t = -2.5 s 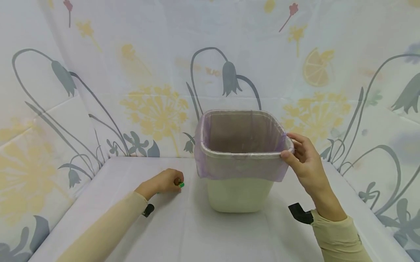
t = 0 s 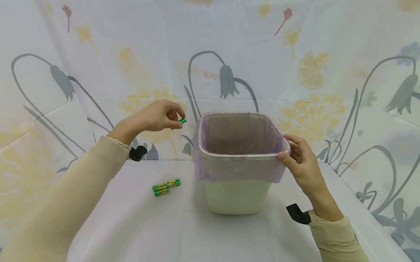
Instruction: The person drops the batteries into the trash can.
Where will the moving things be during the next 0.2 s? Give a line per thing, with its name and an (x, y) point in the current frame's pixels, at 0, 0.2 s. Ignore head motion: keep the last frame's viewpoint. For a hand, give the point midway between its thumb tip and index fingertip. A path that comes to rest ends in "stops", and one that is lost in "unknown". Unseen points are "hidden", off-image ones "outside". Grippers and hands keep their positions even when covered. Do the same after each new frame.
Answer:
green and gold battery: (181, 122) (192, 108)
left hand: (185, 124) (197, 111)

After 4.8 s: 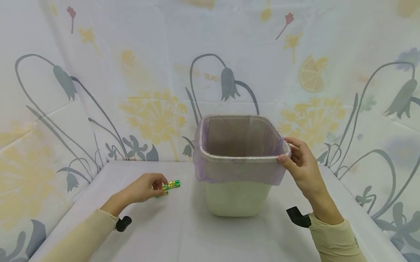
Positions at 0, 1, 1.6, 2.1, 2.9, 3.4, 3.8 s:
green and gold battery: (163, 194) (164, 195) (166, 197) (168, 196) (176, 147) (206, 118) (235, 127)
left hand: (168, 189) (169, 196) (171, 198) (172, 196) (181, 148) (209, 121) (237, 131)

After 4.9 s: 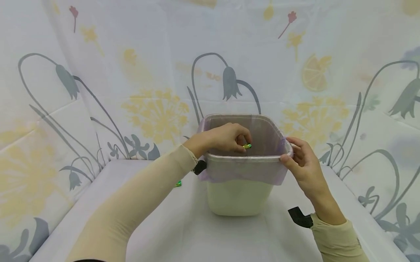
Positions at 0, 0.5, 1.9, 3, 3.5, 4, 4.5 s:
left hand: (249, 149) (250, 150) (193, 135) (168, 188) (167, 191) stops

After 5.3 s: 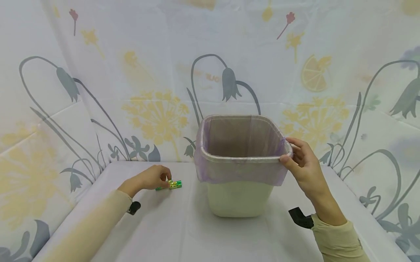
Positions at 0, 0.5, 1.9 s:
green and gold battery: (168, 183) (177, 139) (238, 133)
left hand: (172, 183) (183, 139) (242, 135)

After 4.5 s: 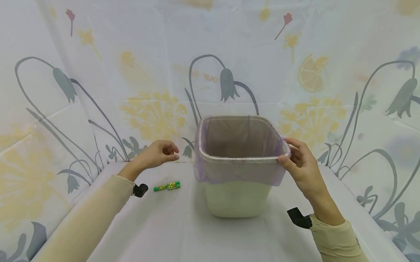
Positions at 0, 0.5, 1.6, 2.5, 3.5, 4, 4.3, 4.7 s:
green and gold battery: (174, 187) (174, 187) (177, 189) (178, 186) (177, 146) (190, 122) (212, 117) (232, 126)
left hand: (181, 156) (179, 180) (182, 190) (182, 188) (182, 148) (196, 124) (216, 119) (237, 129)

